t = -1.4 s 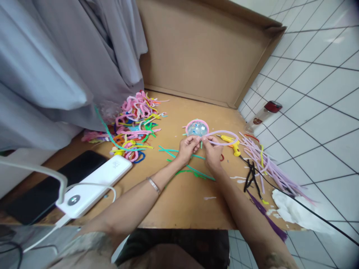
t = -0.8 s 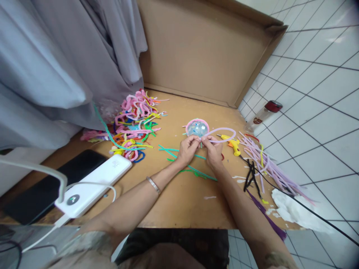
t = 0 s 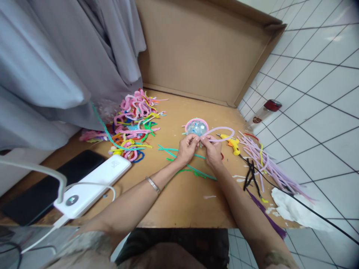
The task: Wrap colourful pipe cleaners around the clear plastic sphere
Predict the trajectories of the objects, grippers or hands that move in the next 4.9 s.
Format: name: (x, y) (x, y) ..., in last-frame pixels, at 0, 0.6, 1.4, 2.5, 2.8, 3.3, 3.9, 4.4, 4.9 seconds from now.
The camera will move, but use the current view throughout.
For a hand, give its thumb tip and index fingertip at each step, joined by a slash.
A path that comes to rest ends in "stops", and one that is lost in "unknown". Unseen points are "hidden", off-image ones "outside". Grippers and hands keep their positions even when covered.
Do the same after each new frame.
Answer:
lilac pipe cleaner loop: (215, 134) (216, 134) (216, 133) (214, 133) (206, 131) (197, 134) stops
left hand: (202, 137)/(199, 144) (202, 139)/(199, 143) (201, 138)/(198, 144) (202, 137)/(197, 140) (193, 132)/(188, 136) (185, 133)/(182, 135) (186, 137)/(184, 137) (189, 130)/(185, 133) (188, 130)/(183, 133)
right hand: (201, 135)/(203, 143) (203, 136)/(204, 143) (202, 136)/(204, 142) (204, 134)/(205, 138) (216, 129)/(217, 132) (210, 133)/(211, 134) (207, 136)/(208, 137) stops

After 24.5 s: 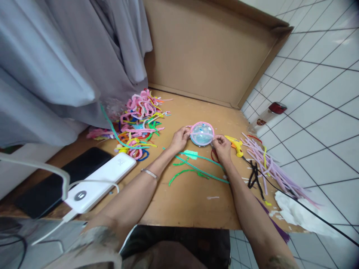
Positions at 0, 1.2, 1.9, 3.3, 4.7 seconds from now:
left hand: (190, 133)/(189, 137) (191, 133)/(189, 134) (191, 133)/(188, 134) (189, 133)/(188, 134) (196, 133)/(192, 128)

